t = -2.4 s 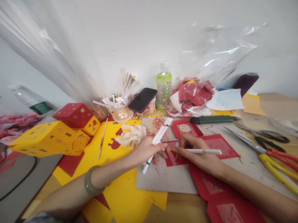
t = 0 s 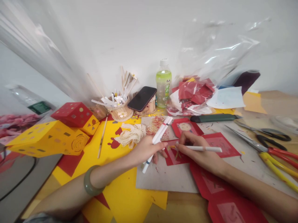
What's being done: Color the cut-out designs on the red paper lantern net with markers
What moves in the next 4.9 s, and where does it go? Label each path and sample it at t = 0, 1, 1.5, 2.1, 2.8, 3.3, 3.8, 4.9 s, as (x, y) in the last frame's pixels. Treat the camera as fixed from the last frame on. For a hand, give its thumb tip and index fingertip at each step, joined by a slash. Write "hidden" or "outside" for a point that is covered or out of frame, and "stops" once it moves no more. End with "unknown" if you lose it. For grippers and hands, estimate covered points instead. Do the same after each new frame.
red paper lantern net: (204, 169) (204, 170) (205, 169) (204, 162) (202, 164) (217, 137) (236, 101) (229, 97)
white marker with orange tip: (198, 148) (196, 151) (197, 150) outside (286, 219) outside hidden outside
bunch of white markers: (157, 140) (157, 140) (157, 140) (153, 133) (151, 134) (148, 131) stops
left hand: (168, 143)/(167, 147) (168, 143)/(167, 148) (168, 143)/(167, 148) (163, 137)/(160, 139) (162, 137)/(160, 140) (159, 133)/(157, 136) (157, 130)/(154, 132) (159, 130)/(157, 135)
right hand: (177, 143)/(184, 148) (174, 147)/(183, 151) (176, 147)/(184, 150) (258, 121)/(257, 124) (269, 216)/(247, 189) unknown

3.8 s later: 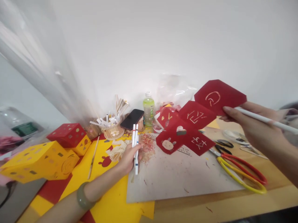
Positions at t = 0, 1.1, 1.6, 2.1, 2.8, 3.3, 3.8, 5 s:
red paper lantern net: (193, 121) (191, 118) (181, 139) (167, 169) stops
white marker with orange tip: (265, 120) (251, 109) hidden hidden (188, 175) (190, 182) (171, 146) (153, 154)
bunch of white markers: (136, 146) (136, 146) (136, 146) (136, 148) (144, 156) (149, 159) (142, 156) (143, 161)
left hand: (144, 144)/(142, 147) (145, 144)/(144, 149) (145, 144)/(145, 146) (145, 145)/(144, 148) (155, 155)/(154, 160) (158, 162)/(156, 175) (151, 149)/(155, 163) (155, 155)/(151, 162)
right hand: (222, 108)/(224, 110) (220, 102)/(220, 102) unknown

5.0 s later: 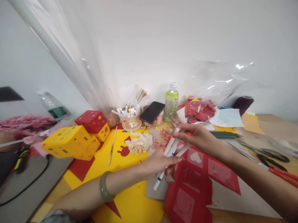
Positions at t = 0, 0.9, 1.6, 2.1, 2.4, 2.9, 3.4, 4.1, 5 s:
red paper lantern net: (193, 173) (193, 173) (193, 173) (193, 173) (193, 173) (215, 181) (214, 183) stops
white marker with red tip: (171, 142) (196, 161) (207, 212) (291, 172) (218, 139) (216, 147) (214, 152) (210, 157) (210, 158)
bunch of white markers: (167, 160) (183, 157) (200, 211) (161, 134) (163, 135) (170, 143) stops
left hand: (183, 157)/(177, 163) (184, 164)/(180, 165) (185, 182)/(179, 185) (168, 143)/(165, 143) (172, 144)/(167, 146) (176, 152)/(172, 154) (177, 155)/(175, 162) stops
right hand: (174, 132)/(174, 138) (185, 165)/(193, 182) (216, 203)/(213, 211) (259, 149)/(245, 143) (209, 133)/(202, 136) (200, 143)/(203, 150) (196, 150)/(204, 154) (193, 153)/(201, 159) (192, 154)/(200, 159)

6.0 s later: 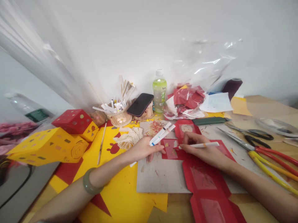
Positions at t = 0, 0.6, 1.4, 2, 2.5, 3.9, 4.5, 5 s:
right hand: (181, 145)/(189, 149) (181, 142)/(188, 146) (182, 140)/(190, 144) (183, 139)/(191, 144) (184, 140)/(191, 144) (183, 144)/(192, 148) (182, 146)/(191, 150) (183, 142)/(191, 146)

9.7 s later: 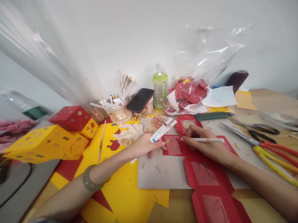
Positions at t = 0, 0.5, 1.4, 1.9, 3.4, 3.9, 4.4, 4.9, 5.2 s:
white marker with red tip: (203, 140) (203, 139) (202, 143) (201, 142) (204, 144) (205, 140) (205, 144) (205, 143) (213, 134)
right hand: (184, 137)/(192, 142) (184, 137)/(193, 141) (183, 142)/(191, 145) (182, 140)/(190, 144) (184, 141)/(193, 145) (185, 137)/(194, 141) (184, 141)/(193, 145) (184, 141)/(194, 144) (188, 131)/(198, 138)

